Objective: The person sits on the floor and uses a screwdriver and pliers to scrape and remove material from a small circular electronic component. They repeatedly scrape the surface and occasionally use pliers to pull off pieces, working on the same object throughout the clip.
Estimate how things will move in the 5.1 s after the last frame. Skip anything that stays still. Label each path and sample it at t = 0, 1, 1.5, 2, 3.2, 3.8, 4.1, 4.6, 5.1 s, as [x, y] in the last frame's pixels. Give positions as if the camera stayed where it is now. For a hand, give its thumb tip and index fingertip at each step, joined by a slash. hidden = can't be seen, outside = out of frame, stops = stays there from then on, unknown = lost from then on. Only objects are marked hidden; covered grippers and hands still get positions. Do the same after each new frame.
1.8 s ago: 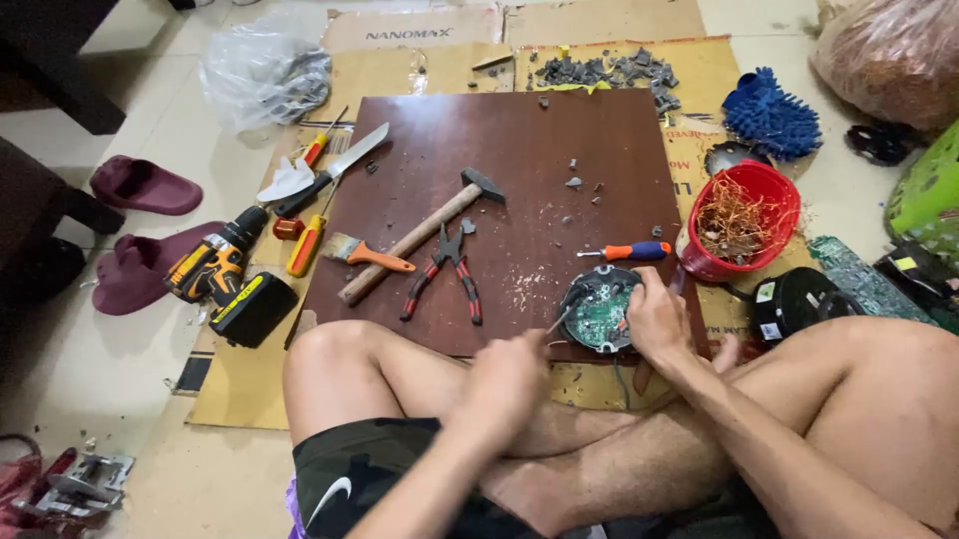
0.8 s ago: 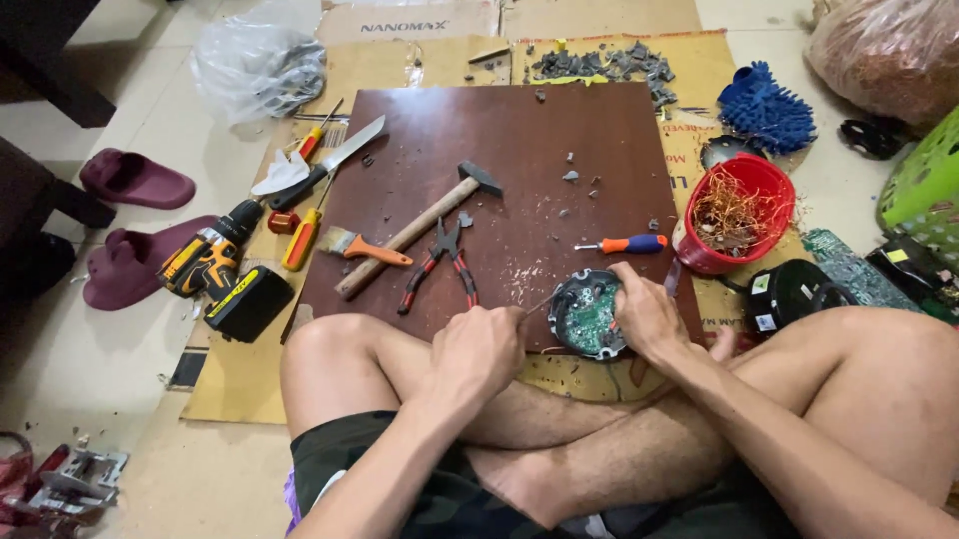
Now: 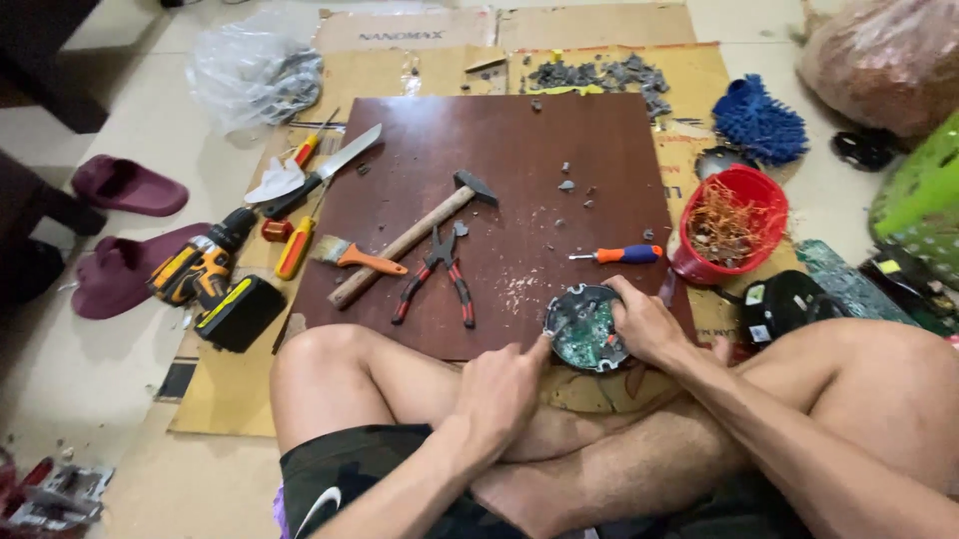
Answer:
round black housing with green circuit board: [587, 328] [588, 333] [586, 331] [589, 335] [587, 345] [590, 338] [591, 325] [596, 327] [596, 302]
long screwdriver with blue handle: [541, 343] [516, 332] [531, 326] [498, 329] [499, 326] [515, 340] [521, 337] [529, 330] [555, 343]
left hand: [526, 366]/[545, 340] [508, 343]/[518, 338] [518, 343]/[523, 349] [486, 328]/[495, 337] [488, 328]/[491, 333] [512, 348]/[517, 343] [504, 360]/[518, 349] [509, 347]/[518, 344] [551, 357]/[560, 348]
right hand: [612, 308]/[597, 289] [616, 307]/[599, 291] [613, 308]/[598, 287] [610, 309]/[594, 293] [606, 315]/[587, 298] [618, 310]/[604, 294] [620, 309]/[609, 290] [622, 309]/[607, 286] [625, 283]/[630, 283]

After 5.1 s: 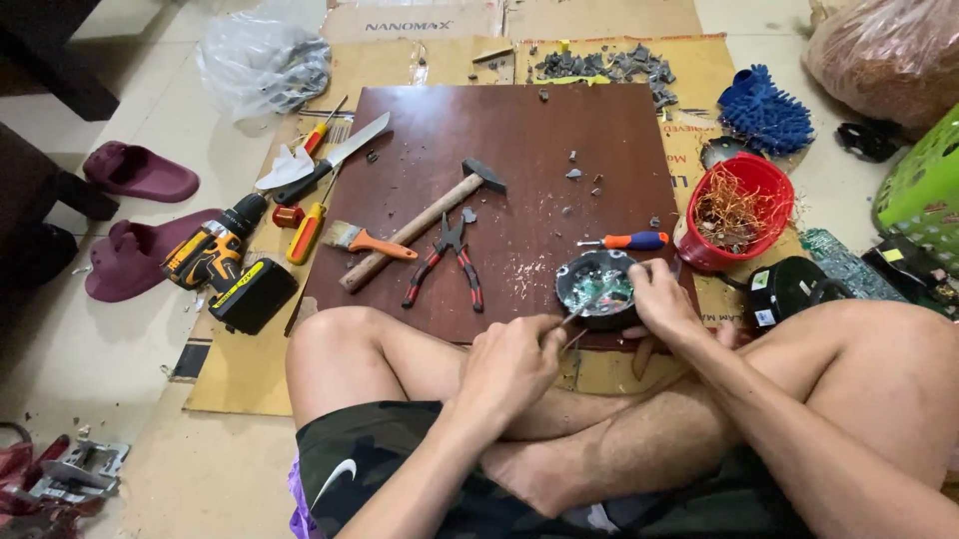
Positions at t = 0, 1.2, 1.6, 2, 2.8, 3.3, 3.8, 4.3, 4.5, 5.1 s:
long screwdriver with blue handle: [560, 325] [548, 347] [570, 336] [558, 320] [569, 305] [590, 326] [553, 339] [569, 337] [570, 315] [565, 329]
left hand: [557, 337]/[565, 330] [530, 364]/[542, 369] [551, 361]/[560, 372] [549, 328]/[559, 329] [631, 381]/[556, 349] [591, 356]/[583, 335] [544, 339]/[551, 339] [557, 365]/[564, 332] [560, 350]/[568, 322] [551, 354]/[562, 337]
right hand: [629, 270]/[632, 271] [605, 263]/[615, 256] [602, 261]/[609, 254] [609, 256]/[614, 255] [620, 252]/[629, 256] [626, 253]/[632, 266] [616, 255]/[624, 255] [624, 254]/[634, 259] [626, 255]/[634, 264] [585, 296]/[628, 247]

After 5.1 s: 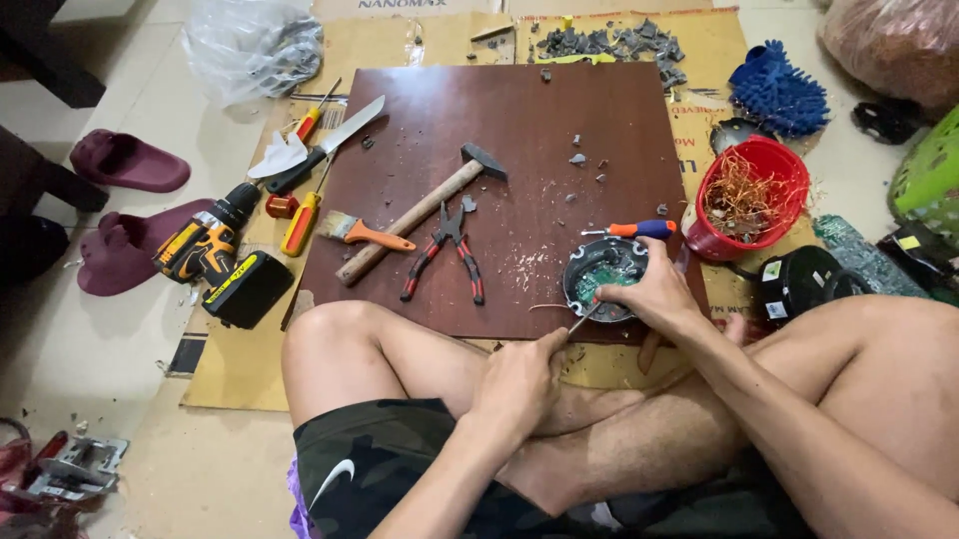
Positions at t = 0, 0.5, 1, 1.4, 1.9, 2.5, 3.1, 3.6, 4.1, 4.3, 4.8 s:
round black housing with green circuit board: [605, 279] [604, 285] [619, 278] [612, 292] [620, 300] [608, 303] [612, 306] [610, 301] [609, 292] [612, 297] [618, 298]
long screwdriver with blue handle: [569, 331] [484, 278] [543, 274] stops
red and black pliers: [447, 244] [447, 244] [460, 243] [456, 259] [554, 310] [555, 330] [575, 380] [556, 356] [563, 357] [576, 344] [584, 353]
left hand: [554, 356]/[567, 337] [480, 303]/[476, 291] [472, 274]/[431, 258] [459, 267]/[427, 274] [529, 308]/[530, 301] [530, 331]/[525, 317] [594, 355]/[586, 380] [568, 369]/[555, 371] [567, 370]/[555, 364] [563, 343]/[547, 332] [587, 370]/[570, 383]
right hand: [590, 291]/[636, 240] [606, 271]/[640, 251] [614, 290]/[612, 263] [604, 312]/[609, 305] [607, 319]/[624, 279] [607, 336]/[652, 274] [632, 327]/[641, 276] [631, 322]/[650, 279] [623, 314]/[643, 274] [612, 305]/[643, 284] [638, 260]/[645, 280]

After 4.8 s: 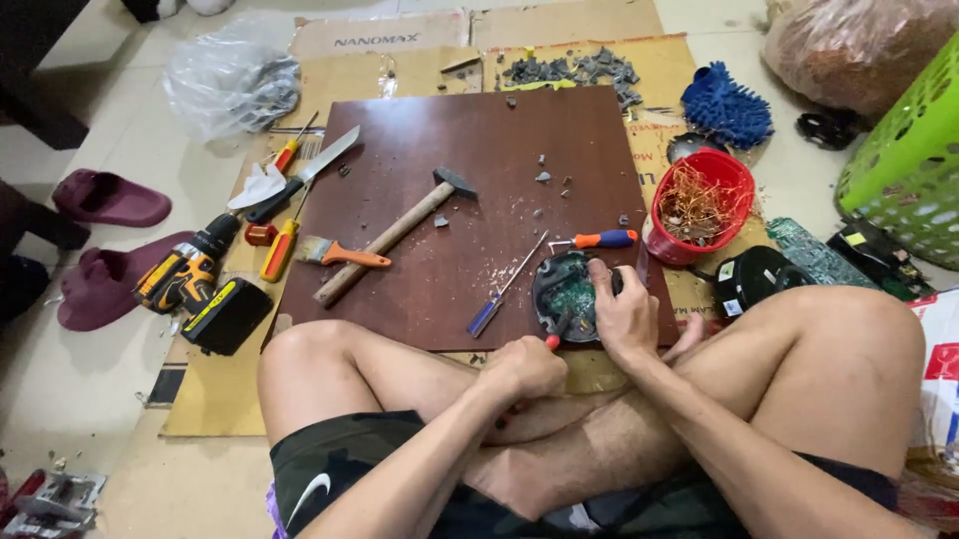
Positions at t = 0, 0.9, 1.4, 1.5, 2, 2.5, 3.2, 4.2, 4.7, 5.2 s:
round black housing with green circuit board: [574, 296] [562, 283] [589, 287] [589, 287] [589, 287] [571, 292] [551, 298] [549, 310] [555, 303] [559, 311]
long screwdriver with blue handle: [505, 287] [505, 287] [505, 287] [505, 287] [505, 287] [480, 289] [468, 352] [479, 343] [492, 322] [488, 346]
red and black pliers: [547, 349] [524, 327] [521, 307] [503, 297] [423, 287] stops
left hand: [553, 368]/[541, 383] [534, 334]/[520, 329] [512, 311]/[514, 291] [489, 316]/[492, 293] [424, 303]/[414, 287] [481, 312]/[473, 317] [466, 368]/[475, 354] [473, 359]/[475, 373] [482, 323]/[485, 334] [491, 352]/[499, 347]
right hand: [594, 263]/[603, 282] [608, 238]/[631, 252] [608, 289]/[598, 294] [634, 259]/[625, 271] [607, 239]/[639, 232] [594, 255]/[589, 247] [555, 253]/[555, 254] [544, 270]/[544, 270] [554, 265]/[552, 266] [552, 265]/[549, 266]

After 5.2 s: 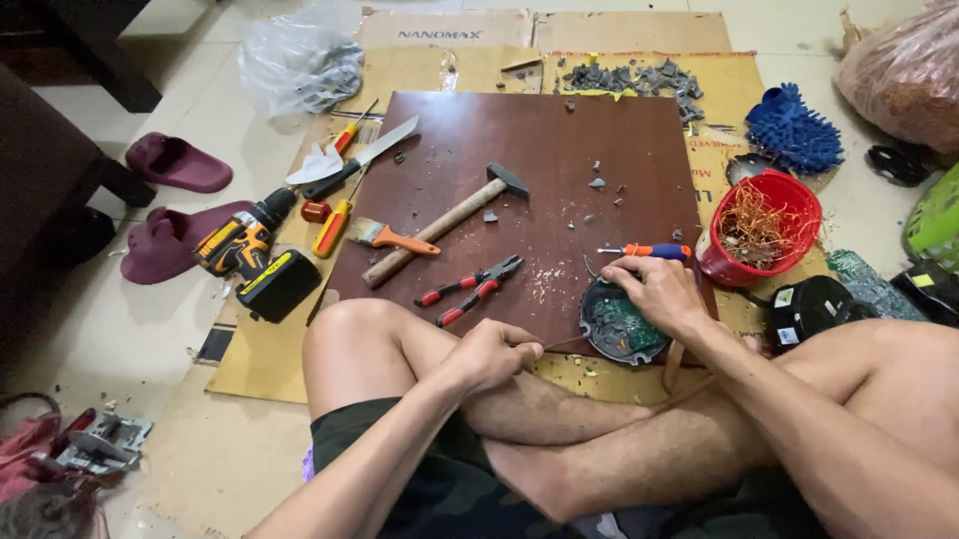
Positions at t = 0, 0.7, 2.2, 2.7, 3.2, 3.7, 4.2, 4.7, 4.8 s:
round black housing with green circuit board: [625, 320] [627, 323] [640, 318] [647, 318] [639, 319] [636, 321] [643, 318] [634, 322] [642, 317]
long screwdriver with blue handle: [542, 347] [566, 386] [574, 333] [559, 320] [573, 350] [607, 324] [584, 353] [600, 327] [588, 343]
left hand: [537, 354]/[545, 349] [555, 389]/[569, 393] [552, 353]/[555, 354] [538, 327]/[543, 329] [550, 362]/[555, 358] [577, 357]/[581, 362] [556, 370]/[559, 371] [574, 351]/[578, 354] [566, 361]/[572, 361]
right hand: [607, 273]/[603, 273] [623, 269]/[630, 267] [643, 270]/[646, 277] [642, 272]/[639, 279] [640, 272]/[639, 277] [635, 272]/[636, 281] [642, 272]/[641, 281] [640, 275]/[636, 285] [646, 270]/[642, 284]

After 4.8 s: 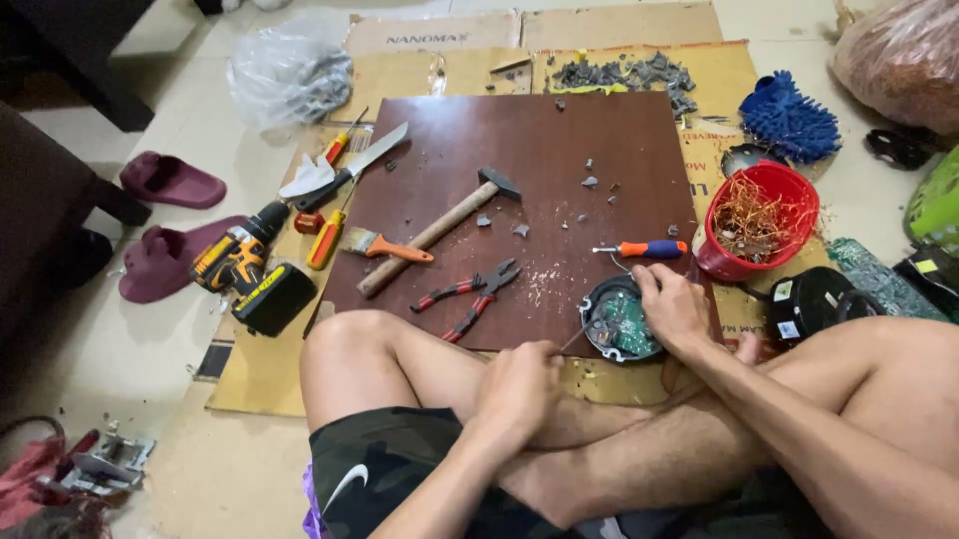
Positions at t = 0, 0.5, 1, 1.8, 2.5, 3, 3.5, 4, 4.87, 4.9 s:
long screwdriver with blue handle: [562, 350] [549, 315] [544, 343] [562, 350] [603, 347] [525, 335] [535, 345] [553, 355] [579, 308] [570, 313]
left hand: [553, 364]/[560, 363] [544, 322]/[550, 318] [533, 345]/[539, 351] [544, 366]/[558, 361] [597, 356]/[604, 349] [511, 339]/[525, 335] [530, 350]/[538, 342] [541, 374]/[556, 361] [558, 319]/[550, 315] [550, 321]/[545, 316]
right hand: [634, 268]/[631, 282] [629, 269]/[628, 280] [630, 269]/[628, 281] [634, 263]/[634, 274] [651, 267]/[650, 279] [594, 312]/[617, 267] [601, 311]/[628, 274] [627, 295]/[639, 276] [629, 291]/[628, 281] [629, 291]/[628, 281]

